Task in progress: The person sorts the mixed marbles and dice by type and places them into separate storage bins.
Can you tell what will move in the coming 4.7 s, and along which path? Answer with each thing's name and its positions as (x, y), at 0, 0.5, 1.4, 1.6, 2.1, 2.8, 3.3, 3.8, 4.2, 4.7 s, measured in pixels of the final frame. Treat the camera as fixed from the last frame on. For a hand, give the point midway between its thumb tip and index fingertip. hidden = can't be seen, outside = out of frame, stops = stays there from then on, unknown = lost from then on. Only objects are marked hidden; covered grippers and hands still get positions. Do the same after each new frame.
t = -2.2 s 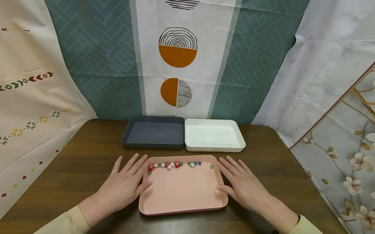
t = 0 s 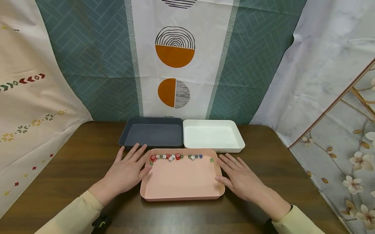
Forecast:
red die: (154, 158) (154, 158) (154, 158) (154, 158) (154, 158) (154, 158) (166, 159) (162, 161) stops
right hand: (215, 169) (215, 167) (210, 158) stops

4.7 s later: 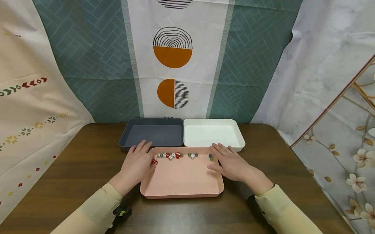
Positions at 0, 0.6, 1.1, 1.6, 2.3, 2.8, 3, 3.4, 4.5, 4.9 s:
red die: (154, 161) (155, 160) (155, 155) (158, 146) (167, 135) (173, 134) (174, 134) (174, 135) stops
left hand: (152, 160) (153, 158) (153, 157) (155, 148) (164, 137) (171, 136) stops

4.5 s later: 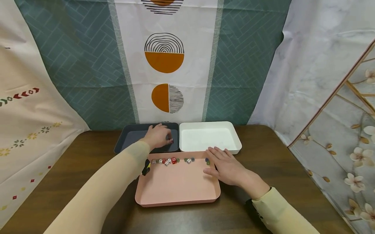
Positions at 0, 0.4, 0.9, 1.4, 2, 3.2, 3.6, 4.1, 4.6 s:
small white die: (154, 161) (154, 161) (154, 161) (154, 161) hidden (154, 163) (153, 163) (155, 157) (157, 146)
left hand: (168, 141) (168, 138) (167, 138) (160, 145) (154, 159) (151, 167) (150, 167) (151, 159) (153, 148)

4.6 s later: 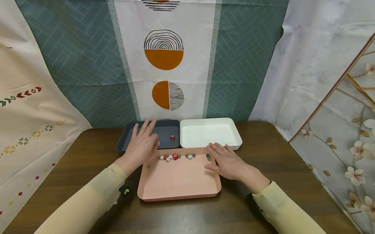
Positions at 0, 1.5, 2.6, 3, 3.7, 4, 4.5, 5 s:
small white die: (158, 143) (164, 135) stops
left hand: (154, 145) (161, 137) (163, 140) (164, 137) (163, 134) (161, 138) (159, 149) (158, 157)

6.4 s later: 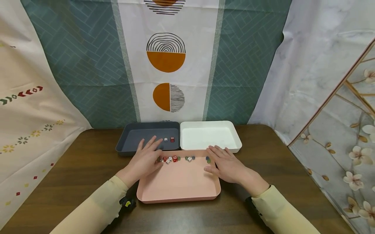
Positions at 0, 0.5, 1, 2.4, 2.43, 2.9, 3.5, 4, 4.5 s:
small white die: (162, 161) (162, 161) (161, 159) (155, 147) (155, 147) (153, 140) (155, 137) (159, 139) (159, 140)
left hand: (159, 164) (159, 165) (157, 162) (151, 150) (151, 149) (150, 142) (152, 139) (156, 141) (156, 142)

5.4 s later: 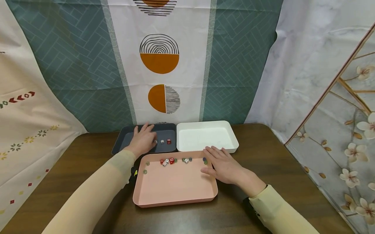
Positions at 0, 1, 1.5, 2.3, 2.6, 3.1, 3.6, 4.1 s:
left hand: (153, 143) (154, 144) (153, 141) (156, 148) (157, 150) (157, 157) (160, 162) (161, 163)

